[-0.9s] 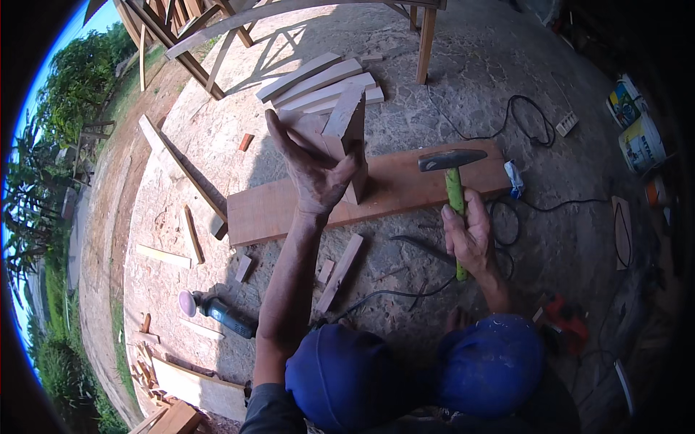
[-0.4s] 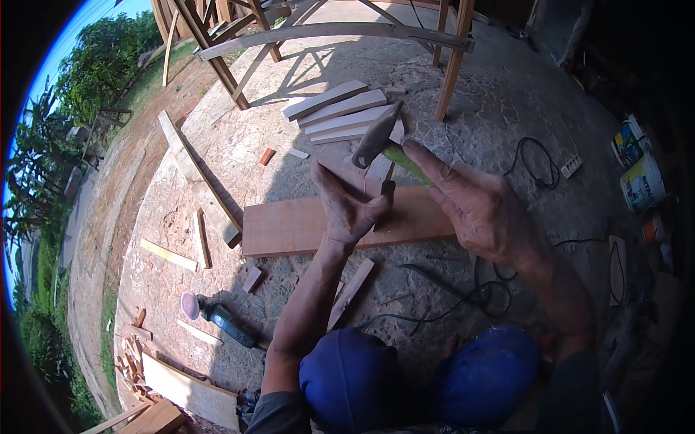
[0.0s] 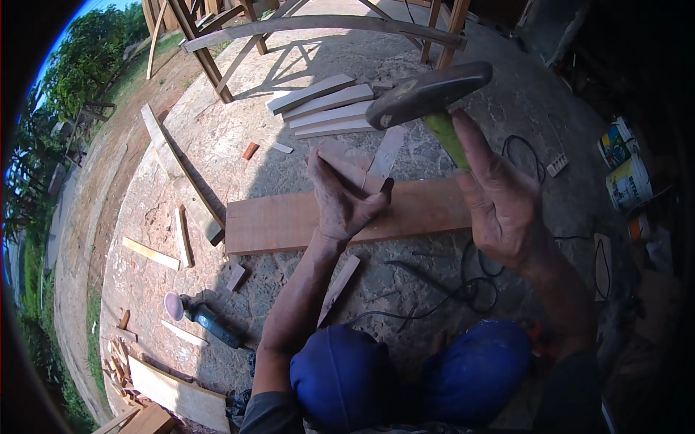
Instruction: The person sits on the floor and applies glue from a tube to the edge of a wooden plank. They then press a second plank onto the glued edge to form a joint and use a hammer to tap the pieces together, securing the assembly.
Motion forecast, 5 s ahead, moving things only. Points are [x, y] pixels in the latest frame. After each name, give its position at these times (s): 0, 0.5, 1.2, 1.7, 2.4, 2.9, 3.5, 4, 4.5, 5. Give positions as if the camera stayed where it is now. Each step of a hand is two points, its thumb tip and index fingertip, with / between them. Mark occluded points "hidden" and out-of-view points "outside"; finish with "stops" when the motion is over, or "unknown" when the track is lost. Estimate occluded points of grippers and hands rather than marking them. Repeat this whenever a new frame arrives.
hammer with green handle: [447, 136] [409, 156] [485, 225] [442, 241] [450, 212] [455, 210] [464, 209] [457, 209] stops
joined pale wooden plank assembly: [364, 174] [370, 177] [338, 184] [357, 192] [370, 197] [371, 200] [379, 192] [371, 198] stops
left hand: [385, 186]/[323, 143] [396, 184]/[337, 138] [259, 161]/[275, 146] [270, 192]/[292, 179] [315, 207]/[323, 208] [316, 232]/[331, 241] [305, 362]/[301, 349] [269, 378]/[266, 370] [262, 374]/[258, 371] [270, 294]/[265, 298]
right hand: [464, 176]/[445, 117] [450, 188]/[420, 140] [460, 220]/[459, 197] [415, 233]/[420, 216] [436, 191]/[439, 198] [439, 193]/[442, 195] [448, 190]/[452, 191] [440, 194]/[445, 196] stops

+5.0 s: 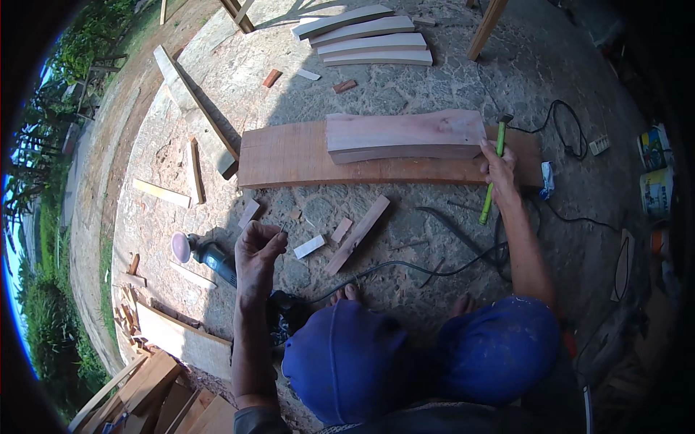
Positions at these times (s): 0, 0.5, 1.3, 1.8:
hammer with green handle: [496, 163] [496, 161] [497, 163] [437, 147]
left hand: [282, 234]/[276, 238] [351, 134]/[352, 128] [349, 142]/[350, 135] [351, 143]/[350, 135]
right hand: [482, 139]/[483, 144] [481, 140]/[483, 144] [485, 142]/[486, 142] [444, 165]/[445, 130]

